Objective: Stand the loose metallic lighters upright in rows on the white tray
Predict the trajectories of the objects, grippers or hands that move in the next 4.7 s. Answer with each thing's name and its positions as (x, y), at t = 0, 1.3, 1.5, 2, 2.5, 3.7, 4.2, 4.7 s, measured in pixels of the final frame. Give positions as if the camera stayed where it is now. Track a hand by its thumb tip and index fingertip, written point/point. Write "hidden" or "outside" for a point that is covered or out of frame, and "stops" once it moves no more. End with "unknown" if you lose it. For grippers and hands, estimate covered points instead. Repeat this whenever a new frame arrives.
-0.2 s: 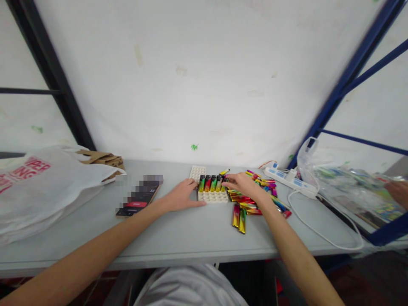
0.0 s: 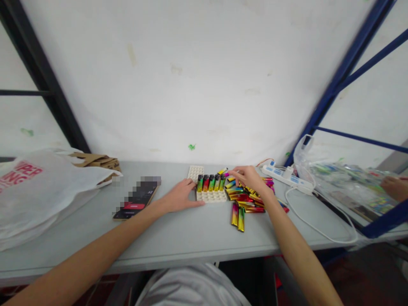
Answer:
silver and gold lighter: (222, 172) (237, 166) (237, 170) (235, 173) (232, 175) (203, 187) stops
right hand: (229, 173)/(231, 179) (237, 163)/(235, 165) (237, 161)/(233, 168) (235, 163)/(236, 176) (231, 167)/(234, 178) (203, 188)/(207, 187) (201, 190)/(205, 186) (232, 164)/(235, 172)

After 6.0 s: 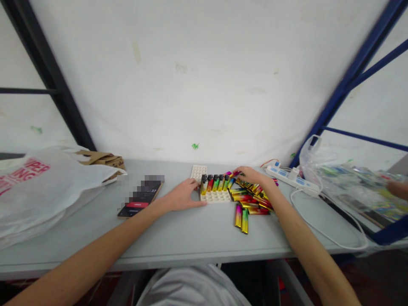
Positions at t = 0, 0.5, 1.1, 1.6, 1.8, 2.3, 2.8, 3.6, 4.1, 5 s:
magenta and gold lighter: (234, 175) (235, 176) (237, 169) (239, 164) (236, 172) (238, 172) (238, 169) (212, 186) stops
right hand: (239, 178)/(233, 174) (241, 172)/(239, 172) (238, 165)/(236, 166) (237, 156)/(235, 168) (231, 161)/(235, 175) (233, 162)/(237, 175) (233, 164)/(225, 168) (208, 189)/(210, 194) (236, 163)/(240, 177) (236, 163)/(235, 163)

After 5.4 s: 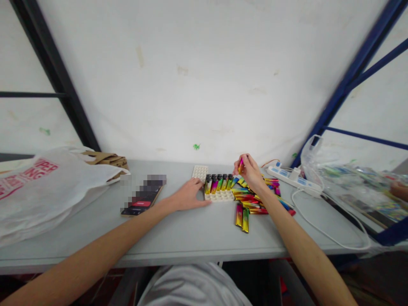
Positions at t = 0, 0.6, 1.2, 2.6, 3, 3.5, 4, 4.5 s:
pink and gold lighter: (240, 164) (238, 171) (235, 173) (218, 186) stops
blue and gold lighter: hidden hidden hidden (236, 182) (234, 182) (235, 167) (237, 171) (242, 172)
right hand: (243, 156)/(240, 162) (236, 163)/(238, 175) (233, 163)/(234, 177) (238, 166)/(246, 179) (234, 185)/(229, 182) (236, 169)/(235, 170) (240, 165)/(238, 167) (241, 162)/(236, 166)

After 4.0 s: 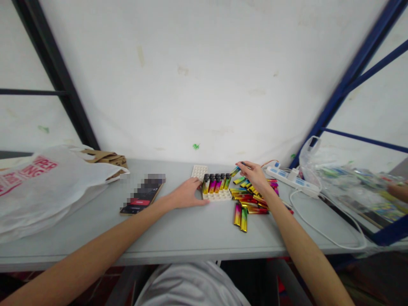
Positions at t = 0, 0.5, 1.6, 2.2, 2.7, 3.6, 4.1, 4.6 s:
blue and gold lighter: (237, 171) (242, 171) (233, 174) (228, 181) (224, 184) stops
blue and gold lighter: hidden hidden hidden hidden hidden (246, 183) (243, 183) (239, 171)
right hand: (239, 164)/(237, 166) (240, 162)/(235, 166) (227, 174)/(233, 180) (225, 178)/(234, 185) (224, 185)/(231, 192) (239, 170)/(247, 181) (237, 190)/(235, 190) (237, 174)/(236, 172)

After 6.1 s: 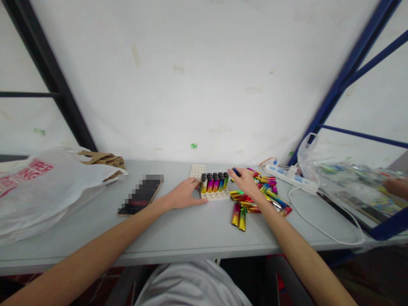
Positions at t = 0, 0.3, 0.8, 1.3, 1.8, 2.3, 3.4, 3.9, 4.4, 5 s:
blue and gold lighter: (237, 173) (237, 173) (233, 178) (227, 183) stops
green and gold lighter: hidden hidden hidden hidden hidden hidden (237, 178) (242, 167) (240, 169) (232, 175)
left hand: (207, 201)/(202, 191) (207, 201)/(202, 191) (207, 201)/(201, 191) (207, 202)/(201, 188) (187, 199)/(180, 179) (205, 203)/(197, 181) (208, 201)/(202, 189) stops
right hand: (228, 171)/(236, 179) (230, 172)/(237, 180) (229, 172)/(235, 180) (227, 183)/(233, 189) (226, 184)/(232, 188) (224, 188)/(231, 193) (238, 179)/(237, 177) (243, 161)/(242, 161) (237, 159)/(239, 172) (229, 169)/(234, 180)

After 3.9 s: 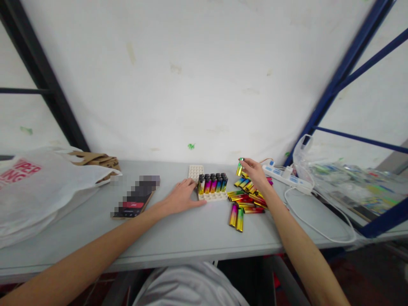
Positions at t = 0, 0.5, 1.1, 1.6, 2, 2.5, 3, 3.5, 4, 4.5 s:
green and gold lighter: (240, 167) (237, 169) (229, 176) (222, 185) (202, 189) stops
red and gold lighter: hidden hidden hidden hidden hidden hidden hidden (248, 173) (245, 166) (233, 172)
right hand: (240, 162)/(239, 162) (235, 160)/(237, 173) (227, 170)/(231, 181) (217, 184)/(218, 184) (205, 191)/(207, 189) (216, 176)/(219, 182) (240, 172)/(244, 172) (250, 173)/(248, 172) (244, 169)/(242, 167) (230, 161)/(232, 176)

